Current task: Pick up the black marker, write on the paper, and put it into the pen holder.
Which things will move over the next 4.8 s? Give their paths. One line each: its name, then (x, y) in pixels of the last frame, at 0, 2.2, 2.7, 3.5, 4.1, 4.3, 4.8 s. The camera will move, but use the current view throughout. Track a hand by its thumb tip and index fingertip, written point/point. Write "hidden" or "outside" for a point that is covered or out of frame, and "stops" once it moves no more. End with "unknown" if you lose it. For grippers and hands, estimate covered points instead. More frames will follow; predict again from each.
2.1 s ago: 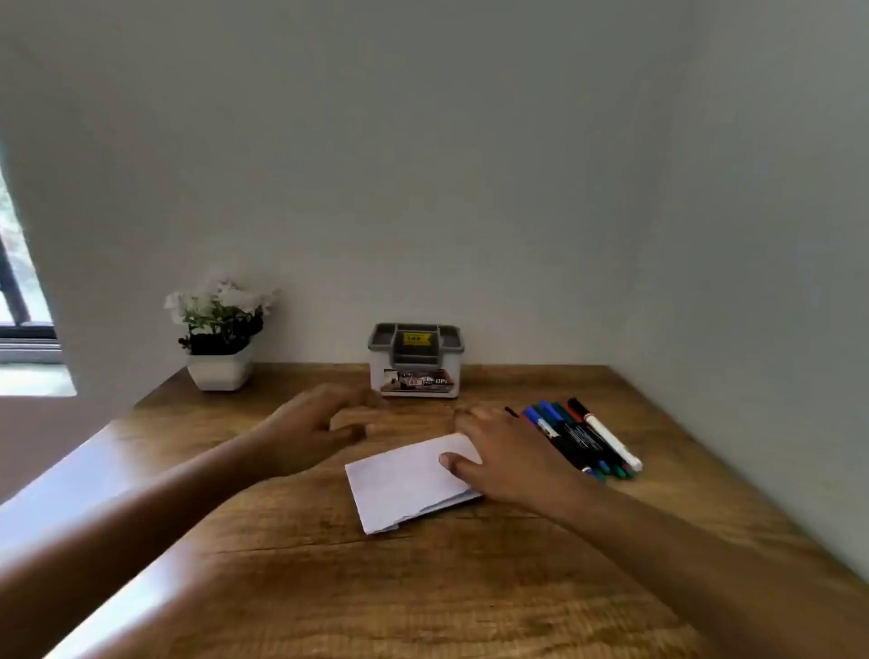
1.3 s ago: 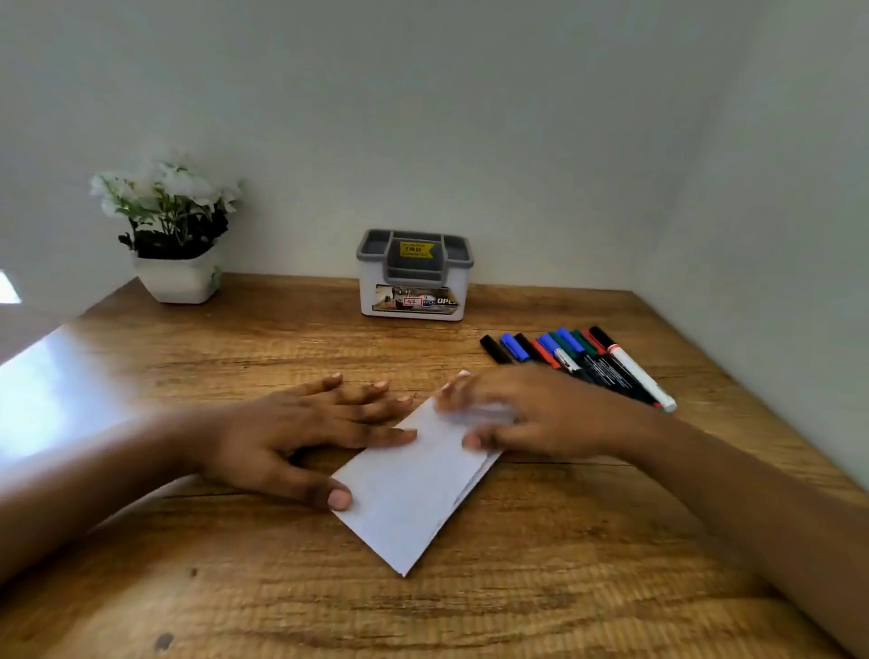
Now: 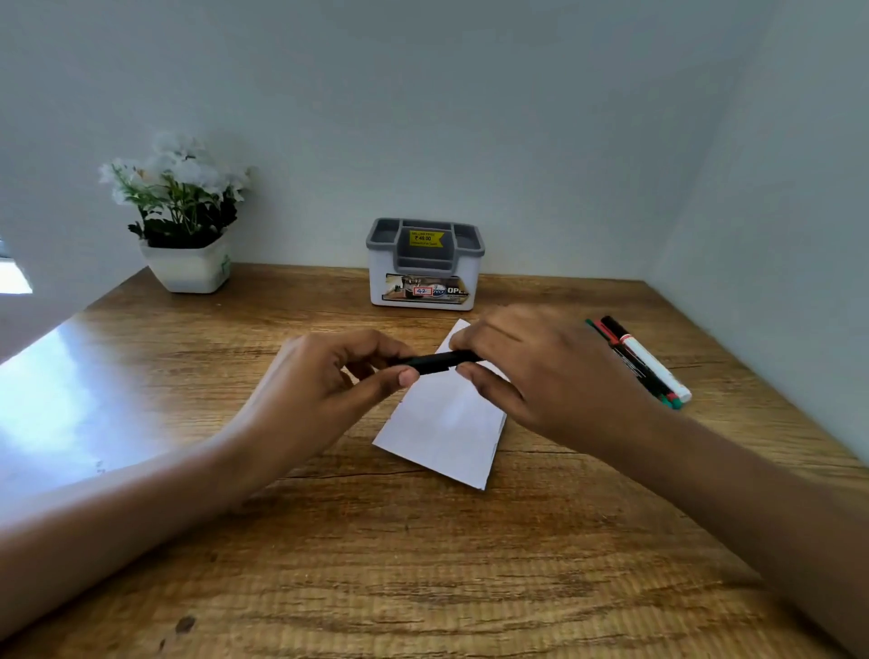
black marker with teal end: (459, 357) (444, 381) (447, 377) (449, 375) stops
black marker cap: (418, 364) hidden hidden (363, 492) stops
right hand: (462, 361)/(459, 352) (398, 423)/(397, 420) (400, 418)/(399, 417) (402, 415)/(401, 416) (399, 413)/(400, 413) (401, 408)/(402, 412) (399, 401)/(404, 408)

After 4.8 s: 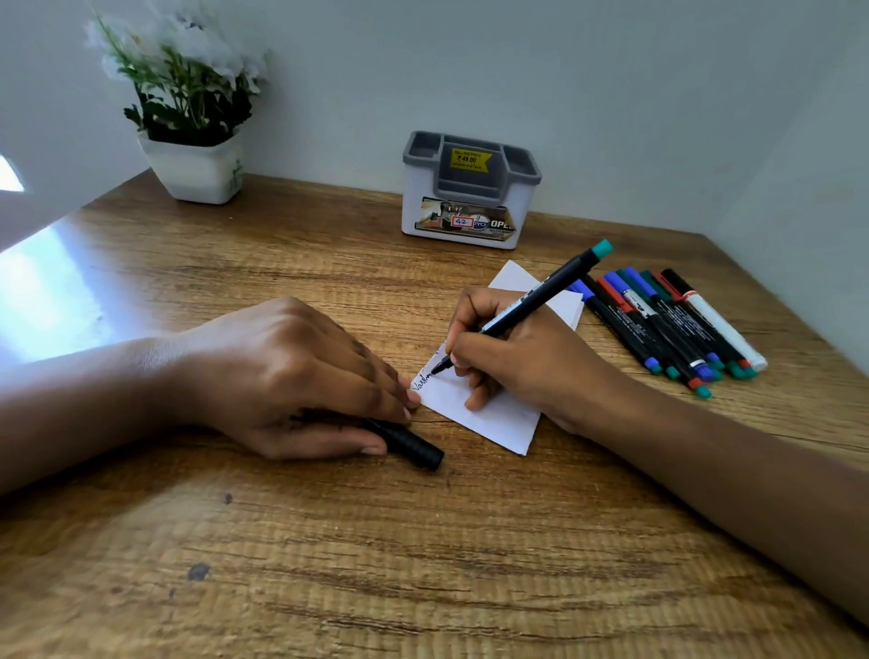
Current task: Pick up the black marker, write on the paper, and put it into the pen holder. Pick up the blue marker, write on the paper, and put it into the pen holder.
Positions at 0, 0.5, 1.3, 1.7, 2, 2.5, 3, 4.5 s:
black marker with teal end: (521, 308) (588, 254) (537, 246) (534, 239) (545, 207) (487, 75) (439, 128) (431, 131)
black marker cap: (411, 447) (419, 389) (423, 273) (430, 265) (457, 242) hidden hidden (428, 115)
blue marker with black barrel: hidden hidden hidden hidden hidden (611, 321) (611, 321) (613, 298)
blue marker cap: hidden hidden hidden hidden hidden (575, 283) (575, 283) (576, 258)
left hand: (373, 438)/(386, 411) (403, 381)/(425, 361) (406, 287)/(419, 262) (405, 277)/(417, 271) (435, 262)/(442, 244) (466, 186)/(408, 138) (461, 184)/(422, 138) (461, 361)/(479, 288)
right hand: (441, 342)/(446, 350) (487, 267)/(489, 252) (469, 261)/(470, 256) (460, 247)/(473, 249) (479, 218)/(477, 218) (496, 76)/(502, 92) (452, 98)/(434, 115) (602, 290)/(630, 291)

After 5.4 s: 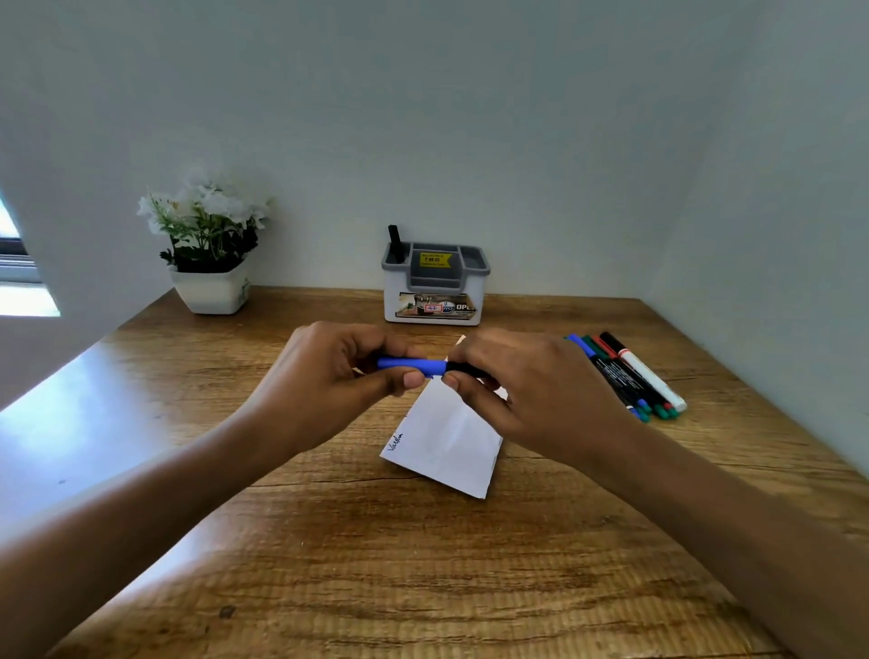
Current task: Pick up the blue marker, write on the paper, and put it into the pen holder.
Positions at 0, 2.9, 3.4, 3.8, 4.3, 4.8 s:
blue marker with black barrel: (463, 370) (468, 398) (470, 397) (469, 393) stops
blue marker cap: (413, 365) hidden hidden hidden (373, 512) (373, 510)
right hand: (449, 372)/(446, 368) (412, 439)/(414, 437) (414, 439)/(416, 438) (416, 435)/(418, 436) (417, 422)/(421, 427) (421, 431)/(416, 433)

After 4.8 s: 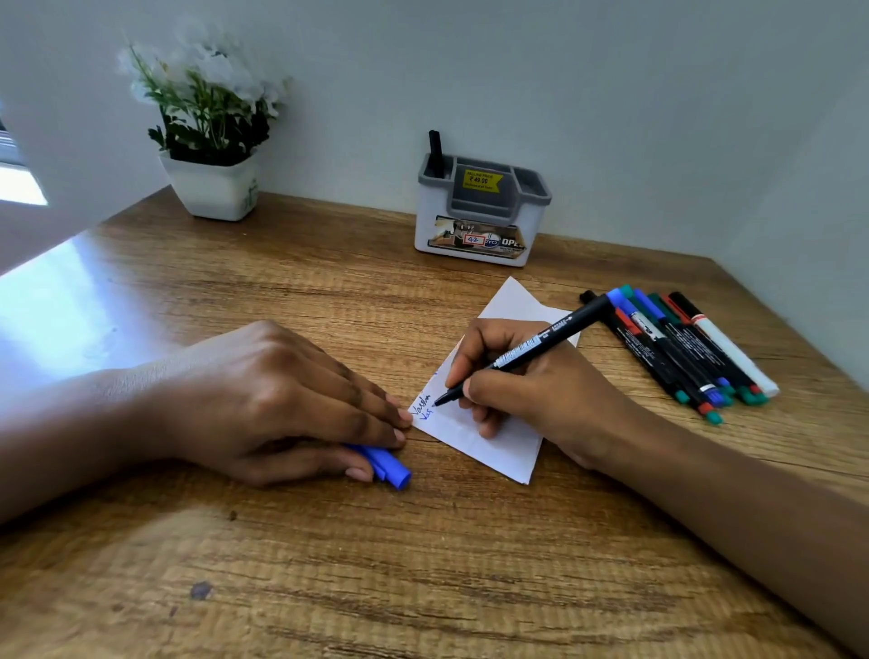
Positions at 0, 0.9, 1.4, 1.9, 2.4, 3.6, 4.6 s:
blue marker with black barrel: (532, 347) (532, 347) (538, 338) (602, 289) (629, 254) (598, 191) (442, 135)
blue marker cap: (387, 466) (386, 466) (388, 463) (424, 303) (446, 282) (491, 255) hidden
left hand: (362, 462)/(391, 435) (367, 465)/(390, 445) (359, 462)/(386, 442) (419, 324)/(422, 315) (447, 304)/(447, 277) (471, 276)/(476, 272) (465, 196)/(431, 163)
right hand: (459, 387)/(451, 388) (456, 382)/(453, 390) (462, 363)/(461, 380) (486, 305)/(488, 292) (520, 259)/(518, 261) (513, 225)/(486, 237) (446, 137)/(425, 134)

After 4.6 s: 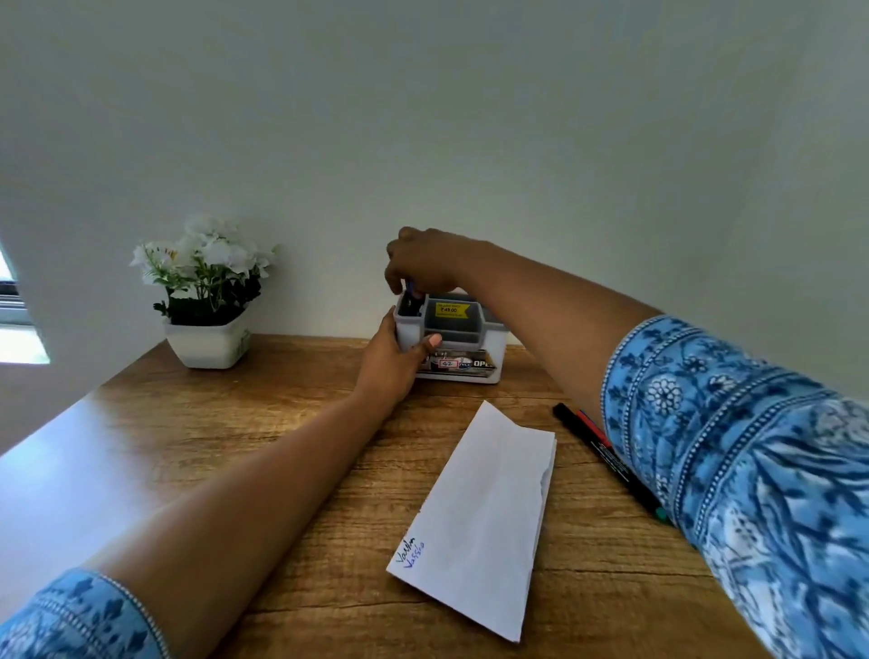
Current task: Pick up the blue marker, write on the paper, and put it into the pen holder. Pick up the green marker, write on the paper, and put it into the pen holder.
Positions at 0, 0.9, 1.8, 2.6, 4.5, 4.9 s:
black marker with teal end: (608, 459) (603, 458) (507, 453) (581, 432) (527, 473) (535, 495)
black marker cap: (572, 423) (568, 420) (444, 434) (370, 408) hidden hidden
left hand: (436, 329)/(404, 302) (413, 431)/(399, 392) (454, 457)/(470, 441) (359, 439)/(371, 413) unknown
right hand: (414, 281)/(396, 278) (588, 463)/(610, 443) (499, 460)/(496, 438) (552, 437)/(547, 450) (497, 452)/(452, 489) (460, 532)/(463, 530)

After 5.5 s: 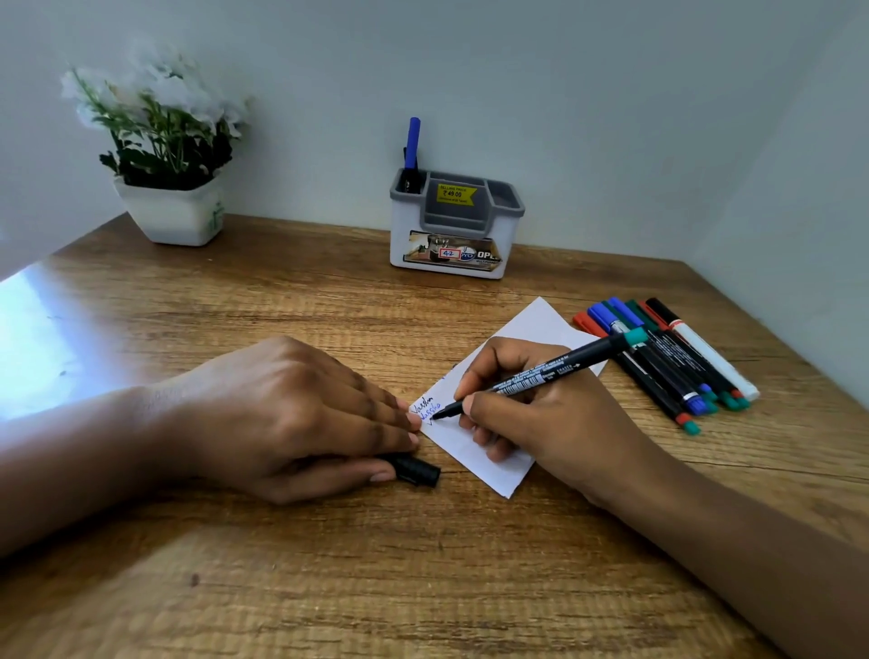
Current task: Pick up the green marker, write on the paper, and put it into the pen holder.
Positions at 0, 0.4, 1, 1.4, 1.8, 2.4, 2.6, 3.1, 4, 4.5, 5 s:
black marker with teal end: (540, 374) (538, 379) (543, 370) (554, 357) (547, 358) (540, 358) (541, 355) (544, 354) (600, 311) (578, 316) (550, 329)
black marker cap: (414, 470) (413, 471) (414, 470) (414, 469) (415, 469) (414, 469) (415, 469) (414, 469) (439, 334) (452, 350) (456, 356)
left hand: (374, 460)/(398, 449) (373, 464)/(399, 451) (378, 468)/(399, 455) (376, 473)/(399, 455) (382, 470)/(400, 459) (378, 471)/(398, 456) (381, 468)/(401, 454) (381, 474)/(404, 454) (436, 355)/(434, 332) (458, 361)/(451, 346) (442, 353)/(456, 374)
right hand: (460, 401)/(459, 404) (460, 406)/(459, 409) (465, 397)/(463, 404) (471, 371)/(464, 378) (462, 400)/(461, 399) (458, 396)/(456, 397) (461, 396)/(457, 399) (462, 389)/(459, 394) (527, 309)/(510, 315) (509, 319)/(513, 322) (476, 338)/(496, 338)

